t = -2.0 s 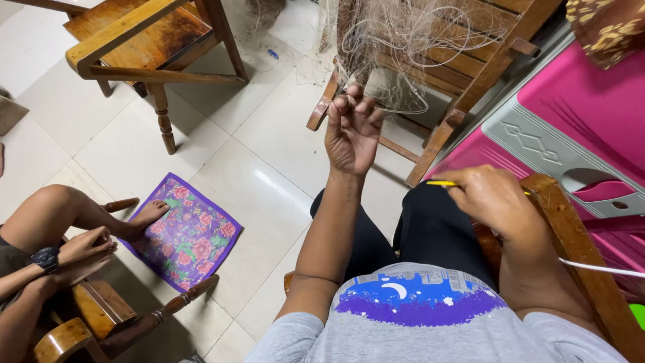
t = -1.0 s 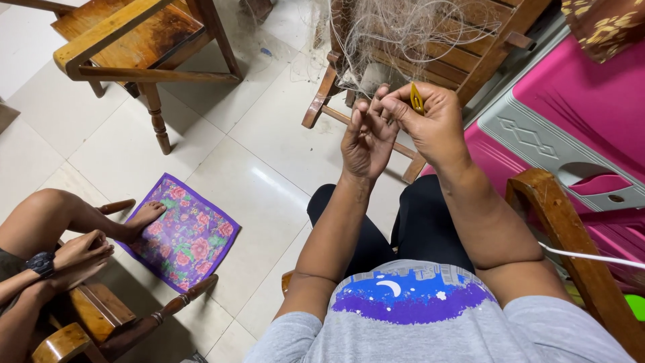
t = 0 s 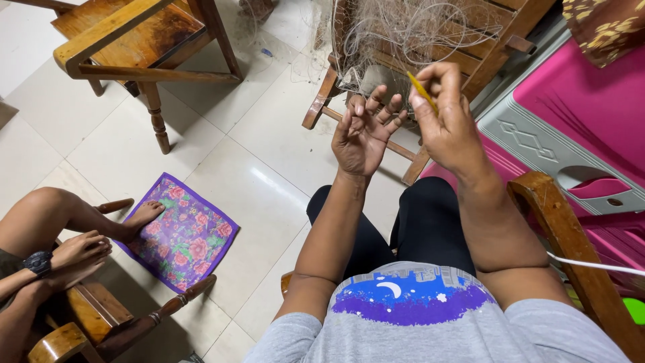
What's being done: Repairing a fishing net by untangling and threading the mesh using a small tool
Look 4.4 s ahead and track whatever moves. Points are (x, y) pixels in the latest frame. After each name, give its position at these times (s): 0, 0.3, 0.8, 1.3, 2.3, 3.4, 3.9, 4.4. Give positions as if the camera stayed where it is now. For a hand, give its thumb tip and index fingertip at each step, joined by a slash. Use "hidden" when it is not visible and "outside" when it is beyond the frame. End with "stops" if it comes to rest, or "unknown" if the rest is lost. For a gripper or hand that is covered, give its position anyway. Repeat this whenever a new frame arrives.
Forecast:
yellow netting needle: (427, 98) (426, 105) (438, 67) (390, 90) (341, 253) (380, 203) (417, 39) (408, 47)
tangled translucent fishing net: (390, 42) (389, 44) (386, 42) (388, 43) (382, 49) (380, 44) (376, 43) (371, 44)
left hand: (350, 114)/(361, 116) (357, 113)/(363, 116) (356, 117)/(367, 114) (341, 116)/(360, 112) (345, 106)/(351, 111) (363, 92)/(349, 104) (359, 93)/(343, 109) (361, 95)/(344, 110)
right hand: (415, 96)/(420, 79) (424, 106)/(416, 92) (408, 70)/(399, 86) (370, 120)/(369, 119) (334, 261)/(332, 257) (377, 209)/(368, 211) (394, 39)/(394, 56) (395, 47)/(385, 62)

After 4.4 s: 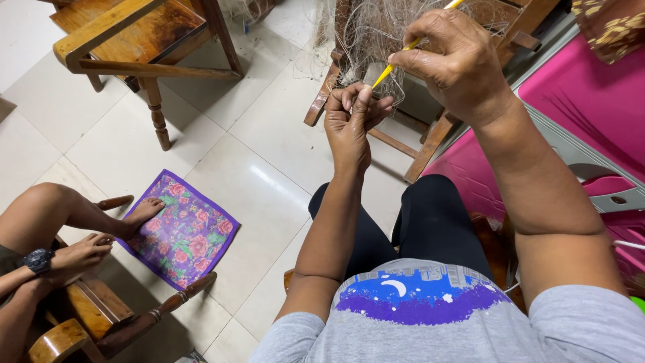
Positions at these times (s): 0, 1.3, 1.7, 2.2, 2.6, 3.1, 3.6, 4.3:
yellow netting needle: (417, 42) (365, 153) (446, 119) (468, 193) (472, 200) (458, 198) (439, 216) (430, 131)
tangled translucent fishing net: (378, 40) (384, 38) (375, 41) (378, 43) (380, 42) (377, 44) (383, 44) (393, 44)
left hand: (367, 92)/(350, 107) (362, 90)/(349, 113) (350, 88)/(338, 109) (353, 92)/(337, 109) (345, 97)/(350, 102) (327, 103)/(349, 113) (342, 106)/(355, 117) (338, 136)/(376, 119)
right hand: (404, 43)/(393, 58) (349, 182)/(358, 180) (427, 120)/(434, 93) (441, 207)/(412, 197) (440, 219)/(419, 206) (426, 216)/(410, 205) (405, 236)/(395, 232) (427, 118)/(414, 110)

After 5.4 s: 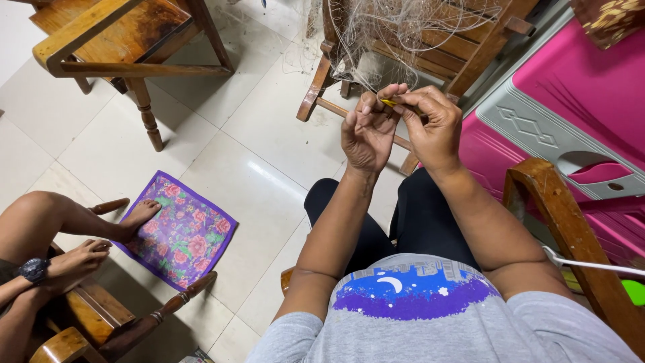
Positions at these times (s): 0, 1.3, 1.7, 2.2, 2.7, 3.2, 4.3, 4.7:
yellow netting needle: (408, 110) (424, 144) (461, 148) (541, 189) (460, 209) (481, 196) (407, 85) (364, 143)
left hand: (344, 112)/(367, 111) (359, 103)/(366, 115) (344, 105)/(348, 117) (337, 104)/(341, 114) (380, 108)/(349, 127) (388, 110)/(359, 126) (370, 104)/(371, 118) (369, 95)/(364, 118)
right hand: (396, 102)/(394, 102) (425, 152)/(438, 149) (453, 154)/(427, 146) (501, 191)/(474, 182) (423, 240)/(387, 233) (425, 215)/(408, 199) (389, 96)/(390, 84) (355, 170)/(351, 170)

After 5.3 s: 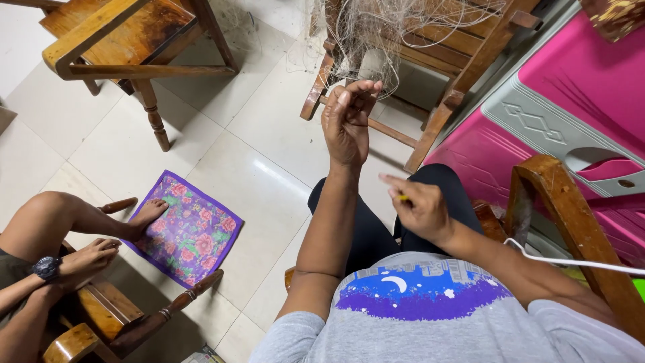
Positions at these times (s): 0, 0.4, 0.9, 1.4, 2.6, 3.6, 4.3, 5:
yellow netting needle: (405, 199) (414, 200) (438, 193) (464, 150) (448, 114) (451, 111) (447, 108) (466, 91)
tangled translucent fishing net: (375, 32) (375, 34) (383, 37) (380, 35) (388, 40) (386, 38) (382, 35) (379, 34)
left hand: (342, 95)/(353, 101) (350, 97)/(355, 102) (377, 115)/(359, 106) (393, 100)/(368, 100) (380, 96)/(361, 101) (374, 92)/(355, 101) (389, 105)/(370, 114) (384, 117)/(362, 114)
right hand: (388, 190)/(379, 177) (387, 205)/(375, 194) (410, 196)/(390, 184) (449, 129)/(432, 118) (422, 102)/(420, 103) (428, 97)/(426, 100) (431, 104)/(442, 87) (436, 89)/(431, 95)

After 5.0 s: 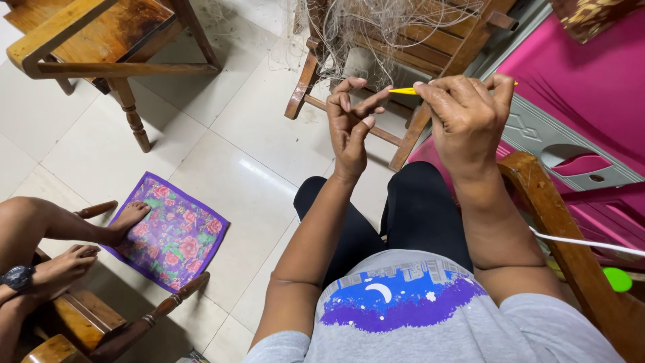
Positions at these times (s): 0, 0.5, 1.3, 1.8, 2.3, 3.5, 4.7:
yellow netting needle: (451, 88) (419, 92) (341, 180) (300, 260) (314, 298) (378, 57) (363, 86)
tangled translucent fishing net: (365, 30) (361, 36) (349, 42) stops
left hand: (371, 114)/(349, 112) (367, 129)/(347, 120) (345, 123)/(326, 117) (353, 116)/(328, 115) (345, 113)/(327, 118) (338, 107)/(329, 117) (341, 108)/(324, 116)
right hand: (422, 86)/(417, 92) (398, 102)/(389, 107) (336, 208)/(326, 208) (297, 290)/(289, 292) (318, 303)/(299, 313) (371, 48)/(349, 55) (341, 114)/(334, 115)

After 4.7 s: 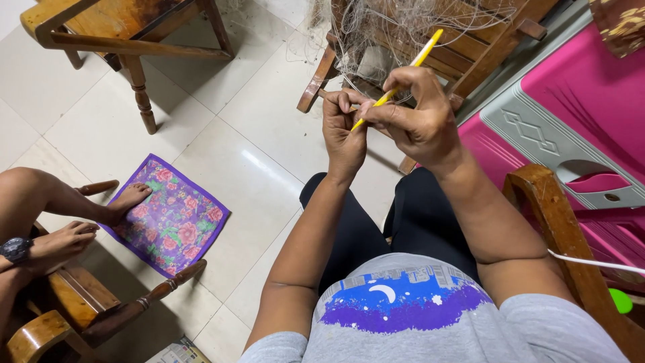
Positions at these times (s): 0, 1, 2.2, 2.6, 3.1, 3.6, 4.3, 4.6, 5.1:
yellow netting needle: (397, 83) (384, 184) (405, 202) (399, 205) (435, 199) (413, 203) (439, 124) (417, 125) (409, 127)
tangled translucent fishing net: (379, 38) (384, 43) (388, 41) (389, 43) (383, 42) (391, 44) stops
left hand: (367, 104)/(349, 111) (377, 108)/(361, 113) (392, 118)/(377, 120) (390, 118)/(373, 115) (372, 127)/(352, 111) (385, 145)/(361, 118) (341, 132)/(366, 116) (327, 123)/(370, 119) (317, 125)/(369, 120)
right hand: (371, 110)/(363, 109) (357, 191)/(339, 176) (375, 210)/(354, 197) (370, 217)/(348, 203) (410, 205)/(396, 191) (390, 240)/(359, 200) (409, 119)/(410, 114) (403, 121)/(406, 120) (397, 129)/(402, 118)

